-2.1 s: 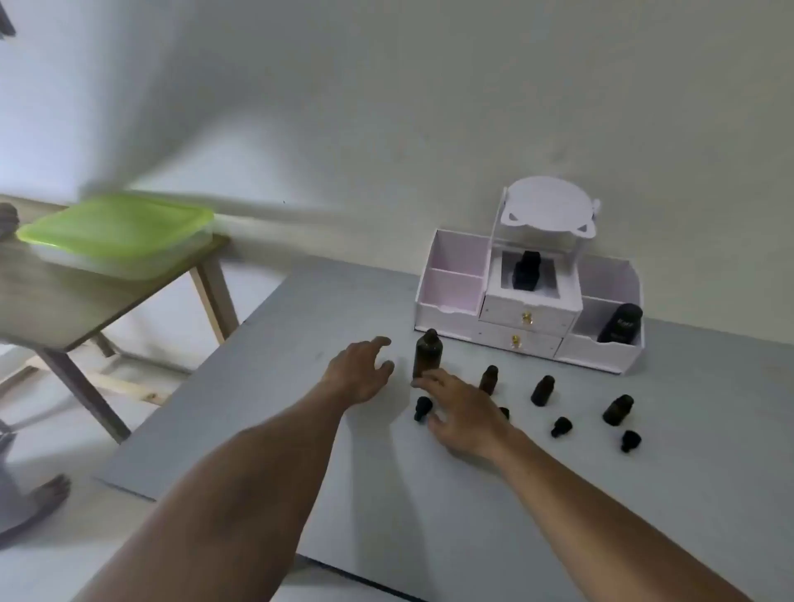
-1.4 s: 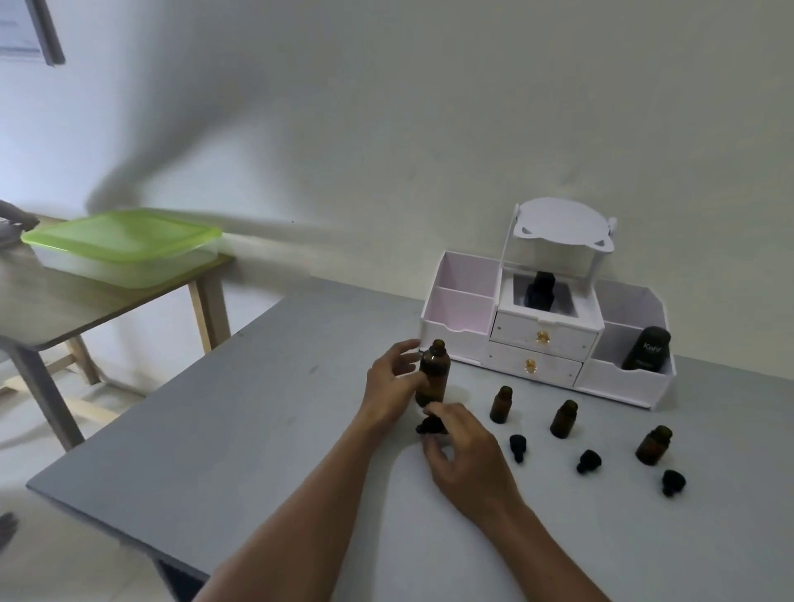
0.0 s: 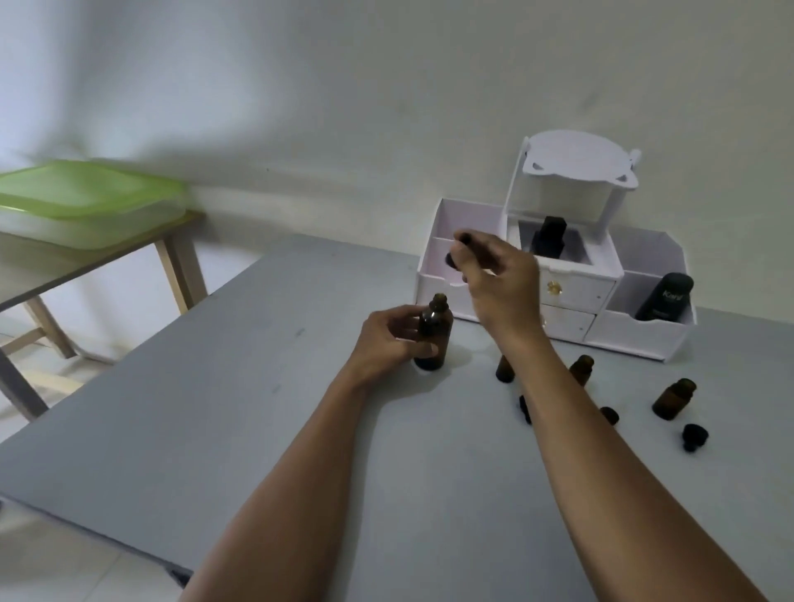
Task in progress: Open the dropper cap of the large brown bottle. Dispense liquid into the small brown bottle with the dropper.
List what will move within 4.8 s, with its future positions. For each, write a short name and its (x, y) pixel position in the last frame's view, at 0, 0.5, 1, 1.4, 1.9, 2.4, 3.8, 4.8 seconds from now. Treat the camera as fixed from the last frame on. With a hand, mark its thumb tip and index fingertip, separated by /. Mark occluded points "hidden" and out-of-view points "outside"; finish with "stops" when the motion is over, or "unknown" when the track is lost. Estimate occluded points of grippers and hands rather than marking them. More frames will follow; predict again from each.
large black-capped glass dropper: (455, 258) (440, 298) (440, 299) (452, 254) (574, 226) (572, 276) (547, 295) (504, 247)
left hand: (432, 350)/(432, 315) (431, 347)/(435, 318) (433, 346)/(434, 316) (441, 338)/(426, 287) (510, 342)/(509, 316) (524, 370)/(510, 329) (519, 371)/(508, 335) (431, 347)/(427, 306)
right hand: (457, 244)/(456, 233) (437, 280)/(438, 278) (438, 278)/(438, 281) (452, 237)/(451, 237) (581, 206)/(578, 200) (568, 260)/(568, 255) (543, 278)/(543, 279) (505, 233)/(509, 226)

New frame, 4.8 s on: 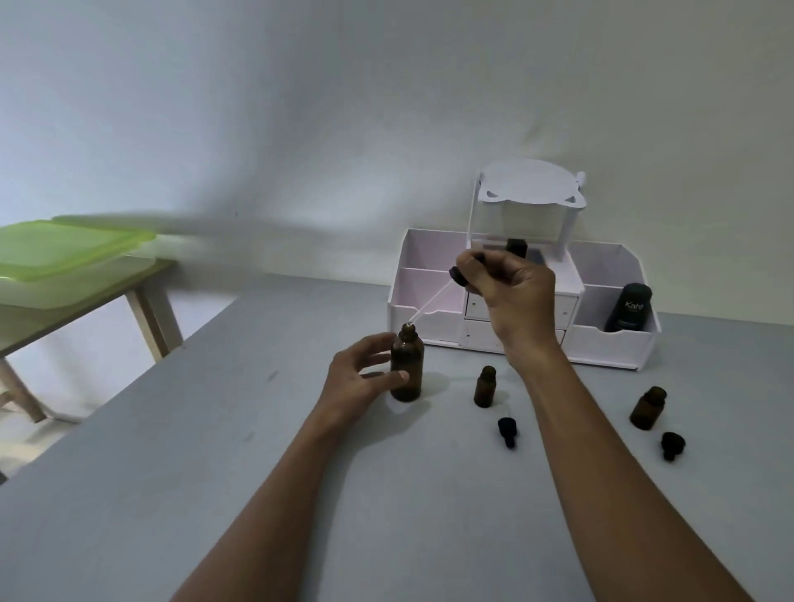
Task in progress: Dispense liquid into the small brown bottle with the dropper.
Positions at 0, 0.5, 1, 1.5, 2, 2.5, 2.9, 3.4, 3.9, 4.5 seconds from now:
large black-capped glass dropper: (460, 274) (417, 292) (409, 330) (408, 315) (509, 255) (525, 299) (513, 309) (509, 318) (524, 285) (469, 268)
left hand: (403, 378)/(397, 336) (405, 377)/(399, 341) (406, 376)/(399, 341) (406, 376)/(398, 340) (465, 382)/(464, 365) (492, 387)/(472, 352) (489, 394)/(485, 366) (489, 394)/(485, 369) (482, 404)/(468, 363) (400, 365)/(386, 332)
right hand: (461, 261)/(463, 254) (414, 279)/(414, 270) (404, 310)/(405, 311) (402, 300)/(404, 295) (510, 235)/(505, 237) (522, 281)/(522, 280) (511, 289)/(511, 288) (504, 298)/(504, 301) (522, 264)/(525, 263) (471, 252)/(473, 249)

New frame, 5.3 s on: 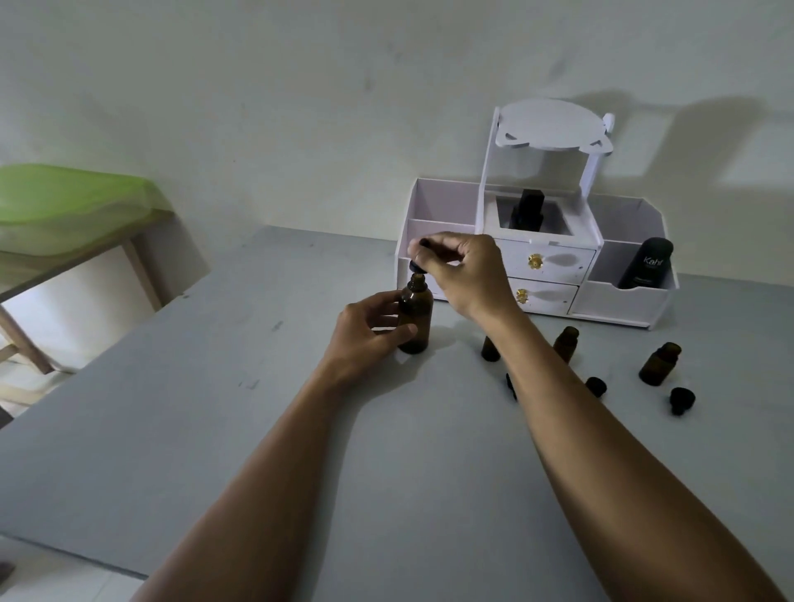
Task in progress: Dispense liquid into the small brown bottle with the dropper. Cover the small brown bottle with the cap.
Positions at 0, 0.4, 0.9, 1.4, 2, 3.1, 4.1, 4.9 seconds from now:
large black-capped glass dropper: (418, 263) (416, 281) (415, 267) (501, 170) (538, 250) (524, 260) (454, 222) (418, 277)
left hand: (409, 330)/(406, 294) (408, 329)/(405, 293) (408, 331)/(404, 293) (448, 308)/(441, 278) (506, 347)/(485, 311) (503, 348)/(489, 308) (408, 329)/(407, 294) (404, 313)/(416, 304)
right hand: (413, 246)/(413, 246) (411, 260)/(412, 260) (412, 249)/(411, 249) (507, 141)/(502, 144) (534, 233)/(539, 223) (522, 242)/(523, 239) (460, 210)/(465, 193) (524, 345)/(488, 330)

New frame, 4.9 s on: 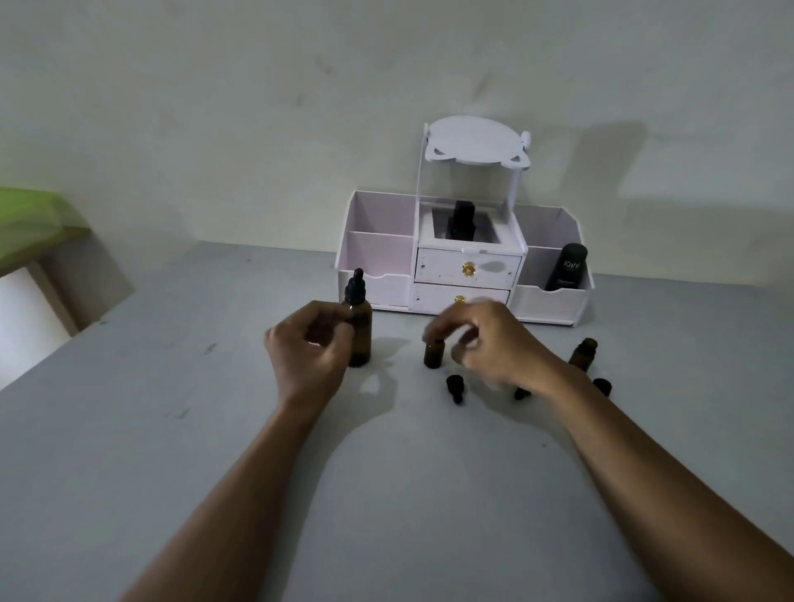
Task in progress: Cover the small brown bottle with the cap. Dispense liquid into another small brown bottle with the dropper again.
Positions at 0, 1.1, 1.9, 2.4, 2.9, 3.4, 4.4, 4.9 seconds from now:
small black dropper cap: (455, 387) (442, 318) (440, 328) stops
left hand: (341, 327)/(354, 317) (440, 355)/(436, 332) (439, 357)/(435, 333) (438, 355)/(435, 334) (439, 356)/(436, 333) (437, 356)/(434, 332) (363, 326)/(356, 317) (357, 342)/(351, 306)
right hand: (460, 349)/(426, 337) (437, 321)/(438, 312) (447, 325)/(444, 311) (436, 328)/(441, 307) (434, 324)/(443, 313) (437, 325)/(441, 314) (408, 272)/(411, 248) (350, 274)/(351, 270)

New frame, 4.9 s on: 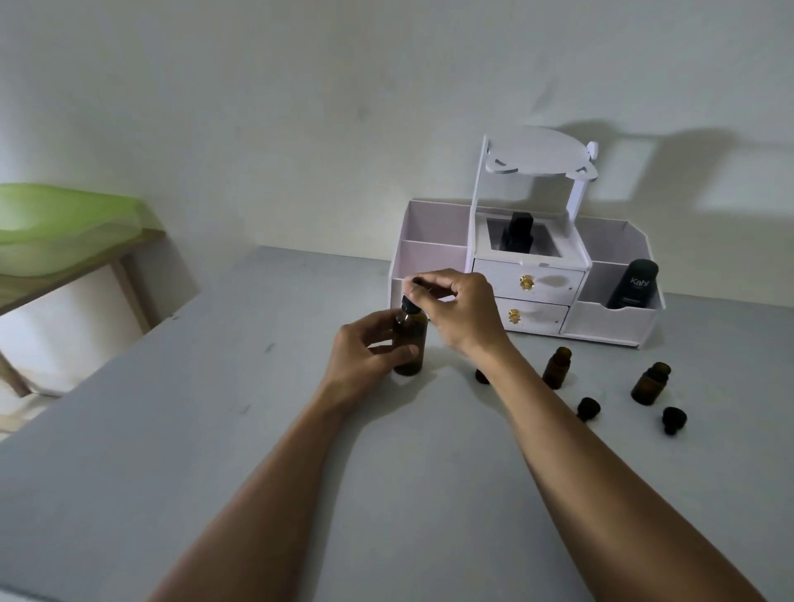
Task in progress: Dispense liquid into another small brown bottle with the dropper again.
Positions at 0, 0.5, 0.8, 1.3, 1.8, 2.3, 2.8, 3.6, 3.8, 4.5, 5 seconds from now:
large black-capped glass dropper: (411, 302) (411, 301) (425, 245) (614, 248) (645, 295) (619, 300) (611, 309) (583, 217) (507, 222) (427, 254) (411, 302)
left hand: (412, 352)/(405, 315) (406, 352)/(399, 315) (416, 351)/(403, 307) (507, 359)/(497, 366) (573, 377)/(535, 333) (572, 377)/(551, 343) (564, 377)/(562, 351) (482, 348)/(479, 321) (410, 322)/(383, 286) (409, 350)/(407, 316) (409, 350)/(404, 318)
right hand: (409, 283)/(409, 280) (409, 280)/(410, 282) (422, 224)/(425, 228) (622, 224)/(618, 226) (656, 269)/(658, 267) (628, 281)/(625, 281) (617, 291)/(617, 294) (596, 195)/(600, 193) (515, 206)/(518, 206) (430, 243)/(430, 232) (409, 285)/(407, 284)

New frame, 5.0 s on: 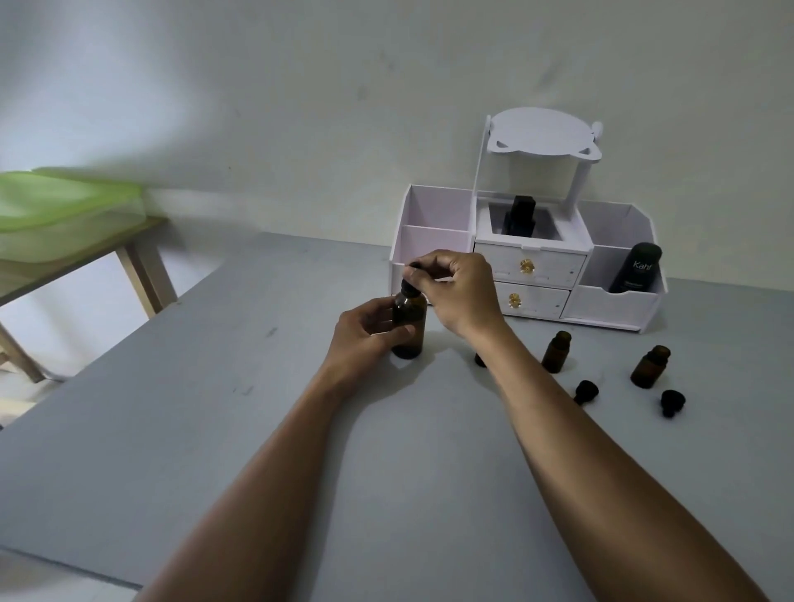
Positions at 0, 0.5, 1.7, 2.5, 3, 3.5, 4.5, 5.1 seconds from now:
large black-capped glass dropper: (411, 285) (412, 273) (622, 255) (603, 273) (613, 257) (579, 187) (418, 253) (409, 284)
left hand: (409, 333)/(404, 301) (410, 333)/(407, 302) (576, 359)/(545, 319) (566, 357)/(559, 332) (577, 361)/(546, 324) (471, 336)/(464, 304) (401, 333)/(400, 300) (400, 331)/(398, 299)
right hand: (408, 268)/(406, 267) (411, 255)/(412, 256) (620, 234)/(620, 233) (597, 256)/(603, 258) (609, 236)/(608, 237) (586, 160)/(587, 156) (415, 240)/(413, 235) (404, 264)/(408, 270)

